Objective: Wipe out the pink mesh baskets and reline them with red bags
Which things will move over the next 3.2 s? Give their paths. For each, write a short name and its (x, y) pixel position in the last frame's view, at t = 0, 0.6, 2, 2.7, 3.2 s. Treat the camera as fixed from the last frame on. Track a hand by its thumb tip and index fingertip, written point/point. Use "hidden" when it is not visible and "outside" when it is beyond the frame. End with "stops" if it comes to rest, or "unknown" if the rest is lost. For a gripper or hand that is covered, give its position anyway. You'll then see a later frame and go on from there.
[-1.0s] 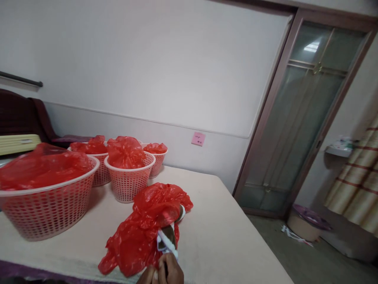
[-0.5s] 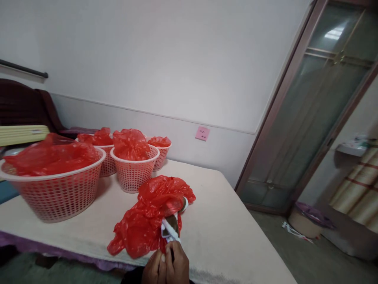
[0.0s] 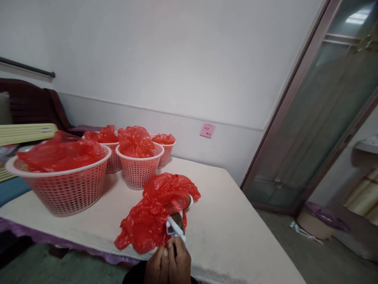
left hand: (174, 254)/(175, 248) (179, 250)/(179, 245) (175, 237)/(178, 244) (180, 244)/(185, 233) (177, 243)/(184, 233)

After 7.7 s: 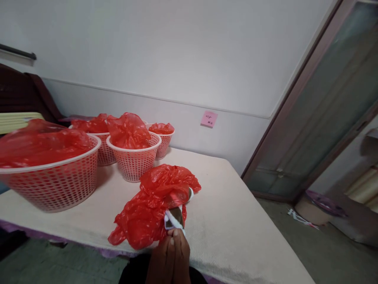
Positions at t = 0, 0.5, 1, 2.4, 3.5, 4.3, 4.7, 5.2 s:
right hand: (162, 248)/(168, 237) (162, 247)/(165, 235) (202, 217)/(184, 229) (270, 181)/(214, 200) (272, 181)/(220, 201) (208, 209)/(205, 212) (192, 231)/(189, 233) (194, 237)/(191, 238)

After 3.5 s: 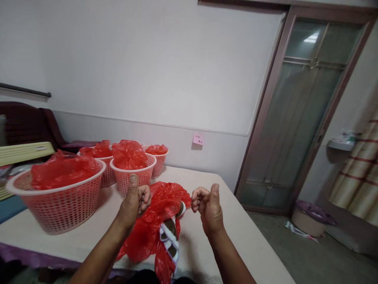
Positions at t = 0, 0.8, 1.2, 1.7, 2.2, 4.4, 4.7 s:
left hand: (135, 174)/(146, 201) (161, 223)/(155, 240) (166, 260)/(163, 271) (161, 247)/(160, 260) (147, 245)/(147, 255) unknown
right hand: (217, 183)/(194, 200) (193, 213)/(191, 217) (184, 239)/(182, 241) (187, 245)/(184, 247) (187, 245)/(186, 249) (181, 242)/(180, 248) (180, 242)/(179, 247)

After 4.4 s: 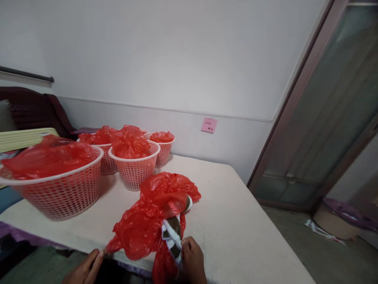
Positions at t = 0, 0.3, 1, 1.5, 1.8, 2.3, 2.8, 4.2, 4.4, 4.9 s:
white and olive striped cloth: (174, 231) (174, 230) (172, 229) (172, 229) (172, 230) (173, 225) (171, 218) (175, 208) (174, 208) (170, 206)
right hand: (185, 243)/(183, 249) (184, 243)/(182, 248) (179, 239)/(177, 245) (180, 241)/(177, 244) (181, 242)/(177, 244) (181, 240)/(178, 242) (167, 225)/(175, 211) (181, 223)/(177, 206) (180, 222)/(176, 207) (176, 221)/(172, 207)

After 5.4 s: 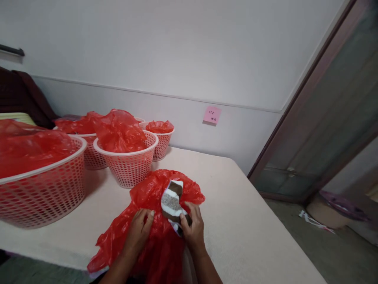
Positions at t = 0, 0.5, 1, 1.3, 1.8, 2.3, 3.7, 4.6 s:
white and olive striped cloth: (174, 207) (171, 208) (169, 209) (170, 210) (171, 214) (169, 206) (173, 216) (170, 215)
large crumpled red plastic bag: (149, 224) (145, 222) (144, 219) (143, 217) (144, 211) (142, 213) stops
pink mesh basket: (162, 144) (162, 144) (162, 144) (162, 144) (162, 144) (161, 140) (192, 158) (236, 237)
small bunched red plastic bag: (160, 127) (160, 127) (160, 127) (160, 127) (160, 127) (159, 128) (202, 143) (246, 220)
left hand: (152, 211)/(152, 219) (169, 217)/(171, 207) (167, 214)/(168, 204) (164, 214)/(167, 203) (166, 220)/(167, 205) (170, 219)/(168, 207) (163, 219)/(165, 204) (164, 216)/(163, 205)
right hand: (183, 213)/(184, 203) (167, 219)/(167, 211) (168, 218)/(169, 208) (180, 217)/(177, 212) (176, 163)/(173, 161) (162, 138)/(162, 134) (209, 155)/(210, 154) (302, 283)/outside

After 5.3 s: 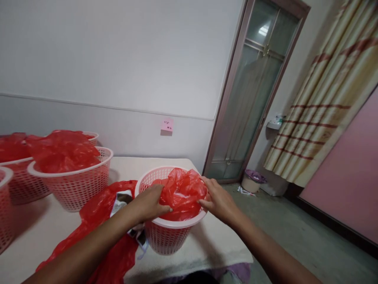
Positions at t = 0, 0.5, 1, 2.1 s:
small bunched red plastic bag: (181, 194) (178, 198) stops
left hand: (170, 207)/(167, 190) (174, 206)/(164, 185) (174, 207)/(163, 194) (166, 190)/(168, 195)
right hand: (199, 201)/(198, 178) (180, 196)/(178, 195) (178, 189)/(180, 173) (177, 186)/(175, 178)

